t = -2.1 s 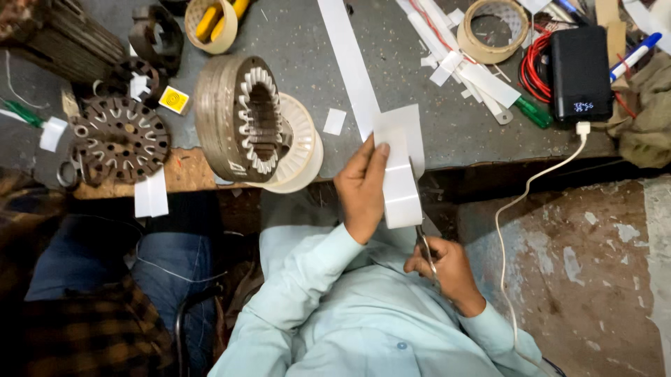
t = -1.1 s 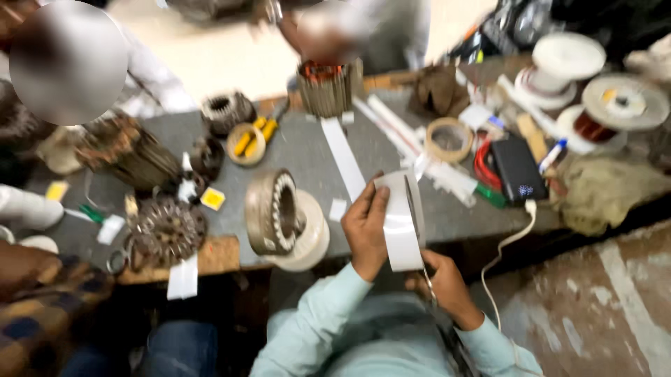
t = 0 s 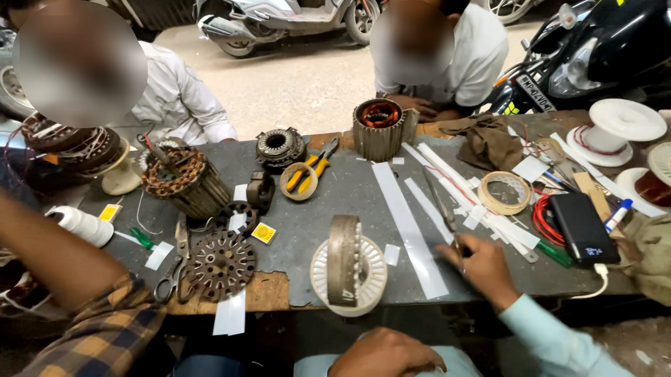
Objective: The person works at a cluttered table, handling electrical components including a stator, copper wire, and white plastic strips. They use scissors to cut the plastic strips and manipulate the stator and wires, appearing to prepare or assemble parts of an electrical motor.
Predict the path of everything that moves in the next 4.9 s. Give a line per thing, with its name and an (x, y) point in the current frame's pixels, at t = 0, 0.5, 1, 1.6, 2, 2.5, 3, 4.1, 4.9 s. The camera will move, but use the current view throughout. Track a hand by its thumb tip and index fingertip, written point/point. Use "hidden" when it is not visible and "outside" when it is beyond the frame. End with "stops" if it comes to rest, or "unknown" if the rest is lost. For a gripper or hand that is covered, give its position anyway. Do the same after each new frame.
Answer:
large metal scissors: (449, 222) (445, 230) (494, 258) (511, 271) (507, 272) (472, 334) (476, 337) (513, 312) (479, 335)
wide white plastic strip: (448, 255) (438, 291) (429, 323) (460, 307) (456, 305) (443, 289) (436, 284) (470, 308) (442, 288)
long white plastic strip: (409, 228) (411, 217) (462, 210) stops
narrow white plastic offcut: (432, 214) (498, 225) (498, 225) hidden hidden hidden hidden hidden hidden
left hand: (418, 370)/(437, 361) (385, 366)/(390, 363) (425, 318)/(432, 303) (459, 301)/(459, 288) (451, 300)/(449, 288) (438, 284)/(435, 274) (437, 278)/(434, 268) (458, 307)/(458, 295) (438, 284)/(437, 273)
right hand: (442, 251)/(456, 248) (433, 250)/(438, 244) (478, 290)/(478, 282) (487, 300)/(484, 298) (485, 302)/(480, 303) outside/(484, 370) outside/(492, 376) (495, 336)/(492, 341) outside

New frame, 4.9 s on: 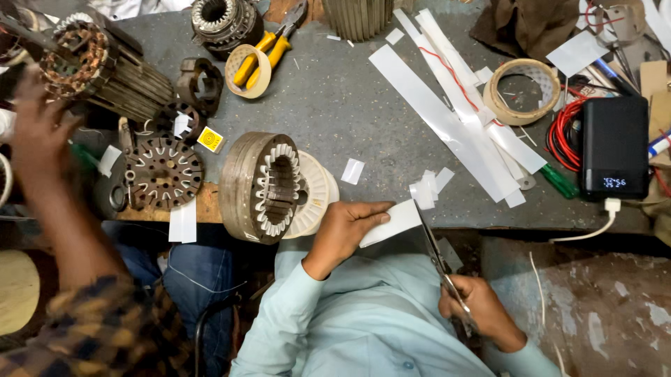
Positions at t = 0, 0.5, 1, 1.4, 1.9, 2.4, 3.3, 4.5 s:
large metal scissors: (437, 260) (435, 259) (484, 237) (434, 262) (437, 261) (435, 267) (482, 241) (429, 262)
wide white plastic strip: (391, 222) (400, 223) (431, 269) (399, 221) (404, 225) (402, 227) (420, 260) (391, 224)
left hand: (386, 218)/(389, 204) (399, 217)/(401, 202) (427, 268)/(434, 252) (391, 222)/(392, 205) (399, 223)/(400, 208) (406, 219)/(393, 207) (395, 258)/(399, 244) (387, 226)/(387, 211)
right hand: (441, 303)/(446, 302) (438, 302)/(442, 297) (451, 268)/(450, 264) (438, 308)/(435, 296) (440, 305)/(442, 294) (438, 308)/(439, 296) (451, 268)/(450, 263) (435, 308)/(435, 297)

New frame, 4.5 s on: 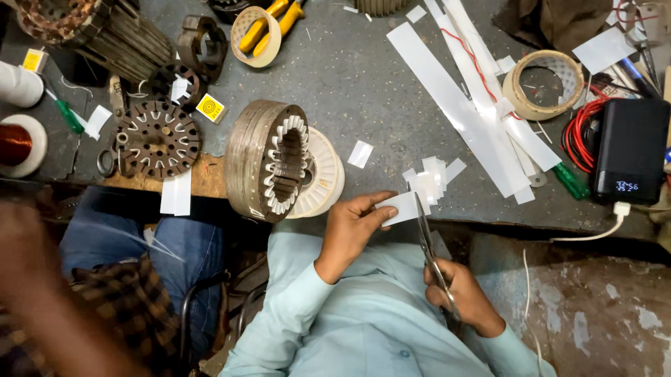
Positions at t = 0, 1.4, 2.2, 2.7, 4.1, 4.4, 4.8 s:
large metal scissors: (428, 249) (418, 248) (422, 249) (470, 231) (471, 124) stops
small white plastic piece: hidden hidden hidden (407, 169) (346, 234) (330, 239) (295, 228)
left hand: (393, 210)/(394, 194) (400, 200)/(399, 186) (398, 198)/(398, 184) (409, 184)/(400, 146) (335, 237)/(337, 218) (314, 257)/(314, 242) (275, 254)/(266, 226)
right hand: (430, 295)/(431, 284) (413, 289)/(418, 282) (420, 290)/(426, 285) (456, 271)/(455, 267) (363, 241)/(358, 234) (344, 230)/(339, 227) (319, 227)/(315, 215)

